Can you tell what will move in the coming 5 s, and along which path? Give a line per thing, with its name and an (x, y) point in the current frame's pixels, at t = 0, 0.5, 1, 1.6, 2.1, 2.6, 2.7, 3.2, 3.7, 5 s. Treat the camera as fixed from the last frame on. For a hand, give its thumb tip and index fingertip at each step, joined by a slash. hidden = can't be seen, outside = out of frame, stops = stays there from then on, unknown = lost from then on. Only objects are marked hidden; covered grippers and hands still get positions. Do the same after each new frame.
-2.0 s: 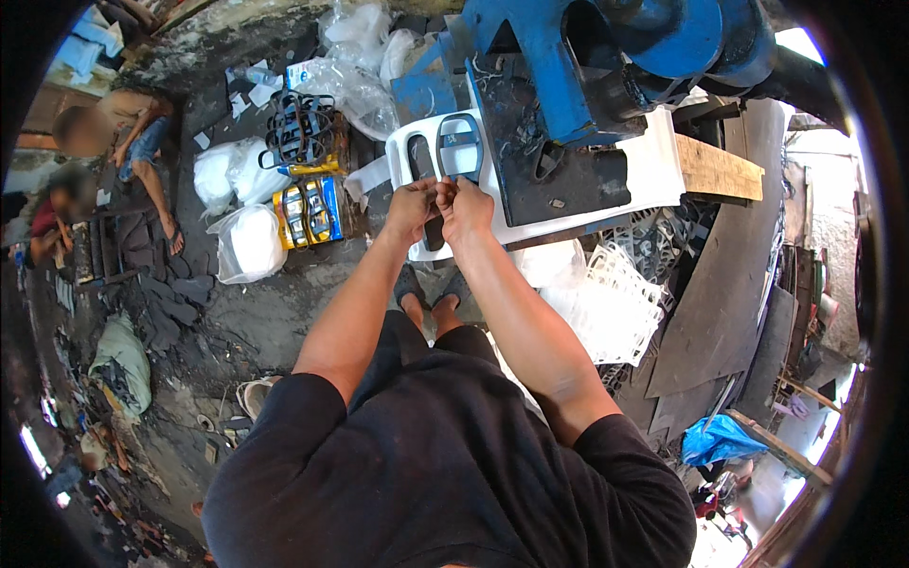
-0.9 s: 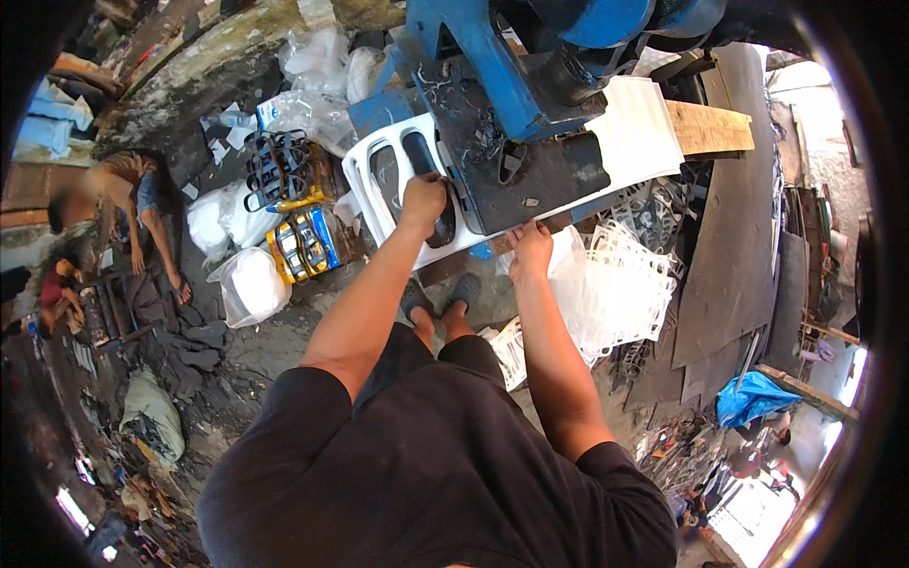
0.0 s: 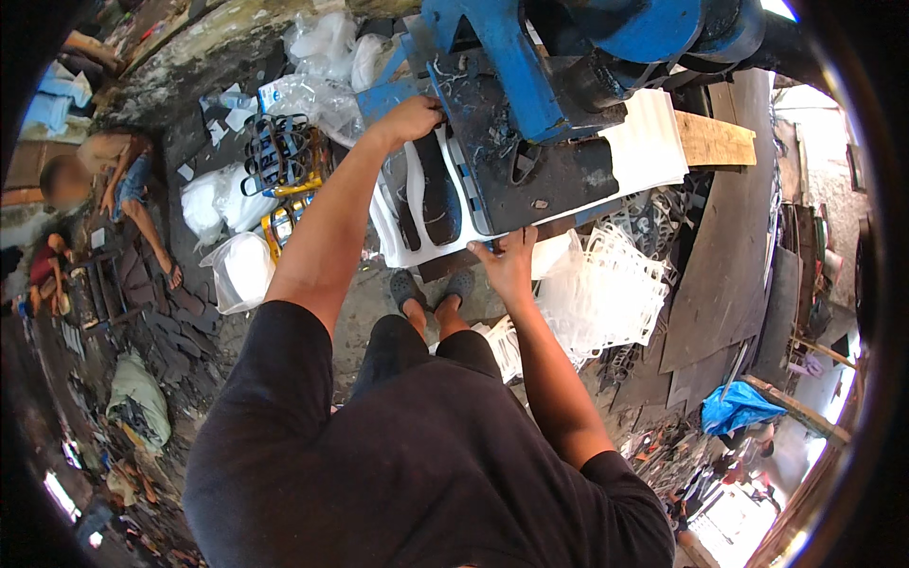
stack of long white foam sheets: (523, 229) (524, 227) (528, 224) (631, 132) (765, 252) (765, 252) (765, 252) (765, 252) (765, 252) (538, 223)
dark metal press handwheel: (788, 45) (788, 45) hidden hidden hidden (727, 64) (752, 165) hidden hidden (777, 59)
left hand: (438, 121)/(444, 119) (445, 118)/(450, 116) (436, 148)/(441, 150) (437, 93)/(469, 106) unknown
right hand: (473, 247)/(506, 222) (484, 240)/(504, 239) (521, 228)/(513, 231) (545, 203)/(537, 196) unknown

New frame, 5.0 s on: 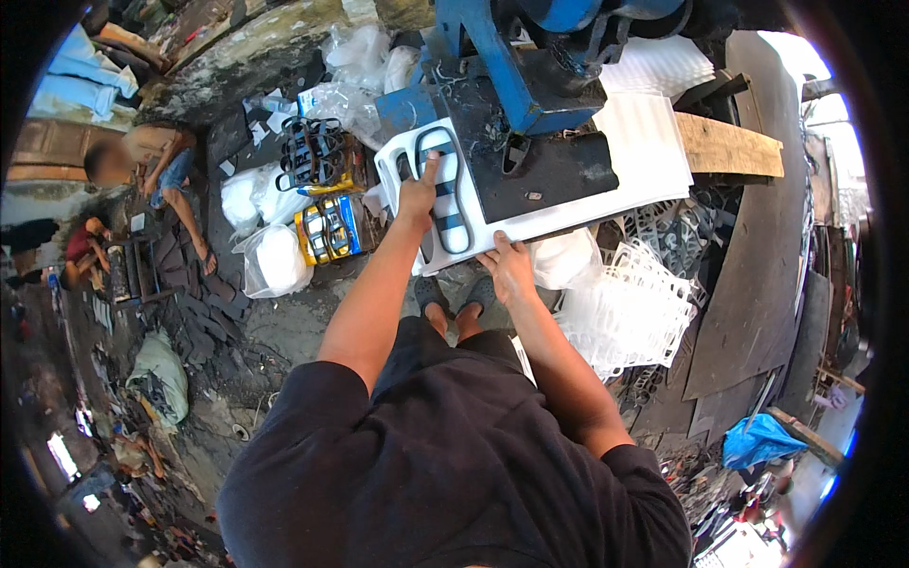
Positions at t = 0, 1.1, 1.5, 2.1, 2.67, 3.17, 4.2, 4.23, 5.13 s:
blue sole-shaped cutting die: (445, 192) (493, 221) (521, 277) (526, 289) (565, 271) (641, 260) (433, 176) (432, 175) (472, 197)
stack of long white foam sheets: (540, 220) (612, 159) (612, 159) (612, 159) (612, 159) (546, 208) (528, 235) (529, 235) (531, 228)
bunch of white foam insoles: (443, 176) (487, 225) (504, 276) (568, 258) hidden hidden hidden hidden hidden
left hand: (432, 156)/(434, 178) (496, 256)/(462, 167) (510, 304)/(515, 245) (514, 319)/(504, 269) (564, 296)/(540, 255) (437, 167)/(435, 165) (427, 198)/(432, 195) (427, 198)/(431, 195) (442, 109)/(441, 101)
right hand: (501, 231)/(496, 229) (506, 213)/(523, 186) (524, 275)/(528, 256) (581, 259)/(589, 249) (563, 294)/(535, 303) (659, 275)/(644, 257) (429, 226)/(449, 190) (430, 226)/(451, 191) (504, 234)/(501, 227)

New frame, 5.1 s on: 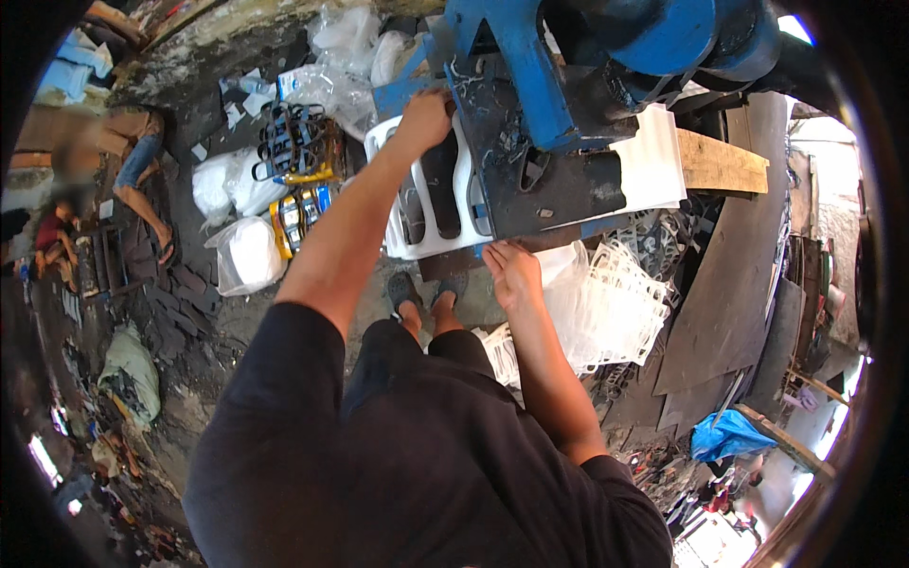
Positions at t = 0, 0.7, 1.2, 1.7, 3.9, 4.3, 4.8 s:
stack of long white foam sheets: (528, 237) (529, 235) (531, 235) (637, 160) (743, 232) (633, 146) (552, 221)
left hand: (452, 107)/(450, 98) (462, 114)/(462, 110) (452, 113)/(452, 106) (456, 120)/(470, 137) unknown
right hand: (504, 243)/(500, 236) (479, 244)/(513, 223) (503, 243)/(524, 233) (537, 226)/(528, 227) (777, 290)/(785, 283) (630, 235)/(629, 230) (532, 230)/(522, 229)

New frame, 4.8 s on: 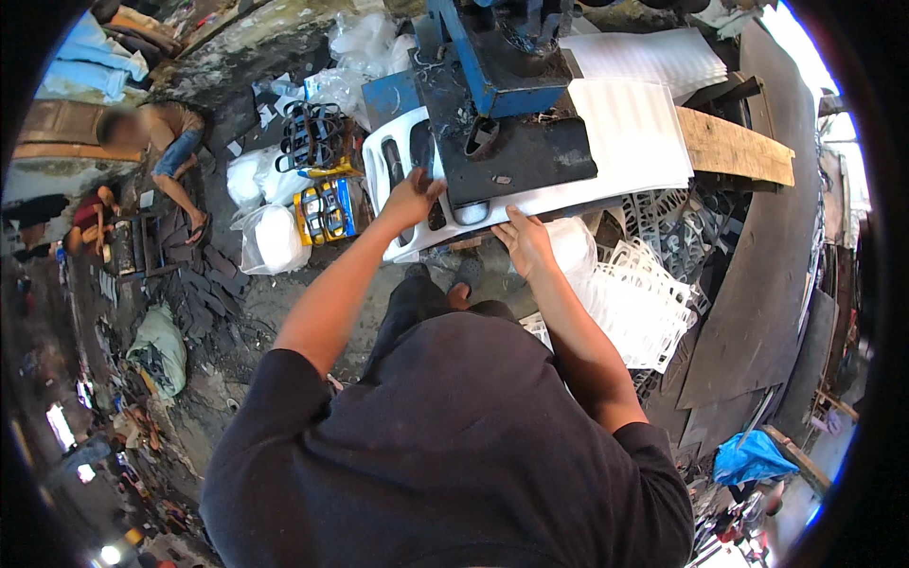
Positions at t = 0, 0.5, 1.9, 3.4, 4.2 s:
blue sole-shaped cutting die: (467, 207) (435, 178) (426, 174) (518, 281) (590, 264)
stack of long white foam sheets: (540, 200) (525, 205) (447, 135) (545, 140) (545, 140)
bunch of white foam insoles: hidden (438, 193) (433, 171) (553, 255) hidden
left hand: (440, 187)/(427, 175) (429, 150)/(420, 164) (391, 120)/(388, 126) (519, 301)/(513, 263) (444, 216)/(433, 199)
right hand: (514, 207)/(507, 207) (487, 219)/(481, 220) (446, 137)/(464, 110) (580, 251)/(584, 247) (599, 257)/(595, 250)

